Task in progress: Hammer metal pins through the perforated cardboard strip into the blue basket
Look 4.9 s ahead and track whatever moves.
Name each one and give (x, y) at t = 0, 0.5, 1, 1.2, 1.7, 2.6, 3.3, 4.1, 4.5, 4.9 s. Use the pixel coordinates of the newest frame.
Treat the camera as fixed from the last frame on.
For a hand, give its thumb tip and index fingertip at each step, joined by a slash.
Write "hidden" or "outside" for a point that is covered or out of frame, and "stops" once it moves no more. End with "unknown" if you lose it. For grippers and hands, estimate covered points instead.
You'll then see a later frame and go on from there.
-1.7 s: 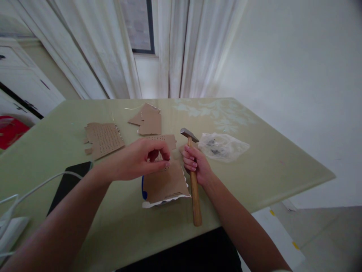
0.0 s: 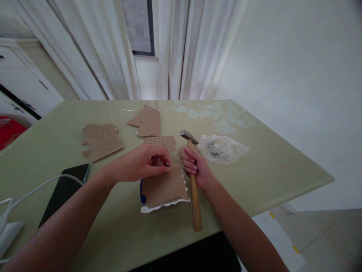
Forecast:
wooden-handled hammer: (193, 175) (195, 175) (207, 163) (203, 169) (201, 169) (197, 167) (204, 161) (204, 168) (199, 170) (197, 175)
left hand: (170, 171)/(167, 170) (168, 171)/(166, 172) (168, 172)/(167, 171) (167, 172)/(166, 172) (168, 171)/(164, 170) (169, 171)/(164, 173) (171, 172)/(166, 172) (173, 184)/(172, 170) stops
right hand: (185, 149)/(192, 156) (189, 146)/(187, 153) (190, 164)/(199, 173) (188, 168)/(200, 178) (185, 168)/(196, 177) (187, 167)/(196, 173) (188, 161)/(199, 171) (189, 167)/(198, 175) (188, 169)/(196, 176) (187, 172)/(194, 179)

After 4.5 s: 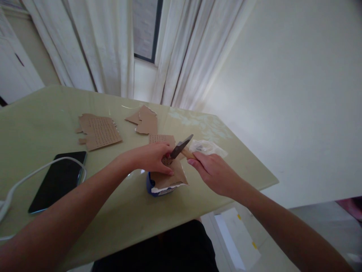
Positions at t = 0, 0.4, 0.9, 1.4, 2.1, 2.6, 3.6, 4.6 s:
wooden-handled hammer: (197, 161) (193, 167) (195, 165) (210, 173) (192, 163) (193, 159) (193, 157) (199, 169)
left hand: (172, 173)/(170, 164) (173, 174)/(169, 164) (173, 173)/(169, 163) (168, 139)/(165, 138) (156, 158)/(158, 159) (160, 166)/(161, 166) (160, 170)/(164, 163) (160, 168)/(165, 163)
right hand: (189, 160)/(193, 167) (186, 164)/(190, 171) (186, 164)/(190, 171) (201, 152)/(194, 158) (186, 141)/(179, 142) (188, 141)/(178, 141) (190, 148)/(176, 148) (191, 173)/(180, 174)

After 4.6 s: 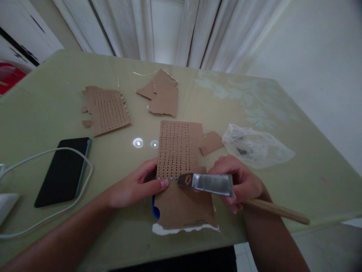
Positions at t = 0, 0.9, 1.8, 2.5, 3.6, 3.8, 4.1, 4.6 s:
wooden-handled hammer: (243, 199) (239, 172) (262, 178) (257, 200) (248, 163) (229, 160) (231, 164) (236, 169)
perforated cardboard strip with white torn edge: (182, 174) (183, 177) (180, 190) (181, 190) (177, 186) (173, 182) (164, 180) (167, 175)
left hand: (171, 182)/(181, 166) (172, 190)/(181, 166) (176, 198)/(185, 167) (177, 201)/(187, 168) (167, 175)/(176, 164) (162, 169)/(171, 163) (157, 165)/(167, 160) (140, 160)/(162, 157)
right hand: (226, 202)/(203, 192) (248, 153)/(225, 137) (219, 174)/(218, 161) (209, 177)/(207, 173) (223, 143)/(224, 150) (215, 147)/(216, 147) (216, 148)/(217, 148) (192, 142)/(184, 150)

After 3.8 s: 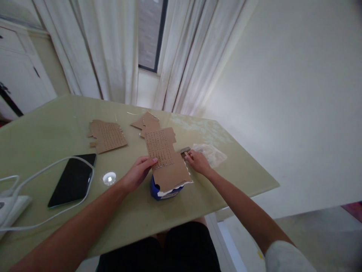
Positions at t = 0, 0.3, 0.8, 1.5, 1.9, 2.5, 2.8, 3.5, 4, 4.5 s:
perforated cardboard strip with white torn edge: (166, 160) (164, 157) (163, 156) (170, 153) (169, 150) (168, 153) (168, 154) (169, 150) (165, 151) (172, 148)
small metal pin: hidden hidden hidden (155, 157) (153, 153) (156, 156) (156, 158) (155, 152) (155, 156) (136, 152)
left hand: (159, 160)/(161, 162) (157, 156)/(160, 159) (150, 152)/(157, 157) (155, 157)/(152, 159) (153, 157)/(151, 158) (156, 157)/(154, 160) (157, 160)/(155, 161) (151, 159)/(155, 150) (150, 161)/(155, 160) (138, 152)/(135, 153)
right hand: (186, 157)/(187, 158) (187, 158)/(188, 159) (173, 145)/(169, 154) (177, 146)/(172, 147) (174, 152)/(171, 148) (172, 153)/(170, 150) (172, 155)/(170, 151) (171, 152)/(171, 150) (168, 155)/(168, 153) (173, 149)/(175, 147)

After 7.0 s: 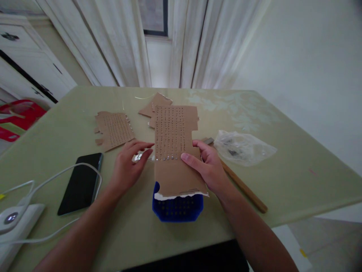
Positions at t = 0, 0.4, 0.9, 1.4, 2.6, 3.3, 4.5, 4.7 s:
perforated cardboard strip with white torn edge: (177, 153) (181, 147) (186, 143) (186, 144) (173, 161) (175, 154) (177, 154) (180, 151)
small metal pin: (150, 161) (149, 164) (149, 166) hidden (139, 151) stops
small metal pin: hidden hidden hidden hidden (166, 169) (166, 163) (134, 145) (134, 142)
left hand: (150, 152)/(152, 149) (154, 154)/(158, 150) (148, 166)/(146, 168) (142, 150)/(139, 147) (157, 167)/(159, 172) (160, 166)/(163, 164) (134, 147)/(134, 146) (134, 143)/(133, 144)
right hand: (182, 155)/(183, 149) (185, 152)/(188, 145) (190, 146)/(193, 139) (190, 146)/(193, 140) (179, 163)/(178, 154) (177, 162)/(179, 154) (179, 157)/(181, 150) (182, 154)/(185, 148)

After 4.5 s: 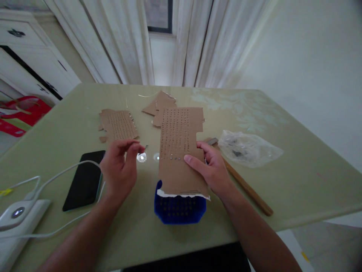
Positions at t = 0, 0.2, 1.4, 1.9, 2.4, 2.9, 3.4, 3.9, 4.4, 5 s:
perforated cardboard strip with white torn edge: (182, 153) (184, 150) (180, 159) (175, 164) (181, 155) (176, 158) (184, 152) (184, 151) (178, 161) (176, 159)
small metal pin: hidden hidden hidden (169, 171) (171, 159) (162, 171) (139, 146) hidden hidden hidden
left hand: (138, 145)/(138, 144) (137, 141)/(137, 141) (169, 167)/(167, 164) (170, 173)/(171, 164) (165, 165)/(167, 156) (157, 168)/(161, 171) (136, 146)/(136, 146) (146, 144)/(147, 141) (170, 171)/(175, 163) (169, 166)/(170, 158)
right hand: (184, 156)/(186, 149) (187, 153)/(189, 148) (185, 161)/(184, 151) (182, 169)/(180, 157) (185, 158)/(185, 150) (178, 167)/(178, 157) (189, 155)/(190, 148) (188, 155)/(190, 147) (186, 165)/(184, 152) (181, 165)/(181, 155)

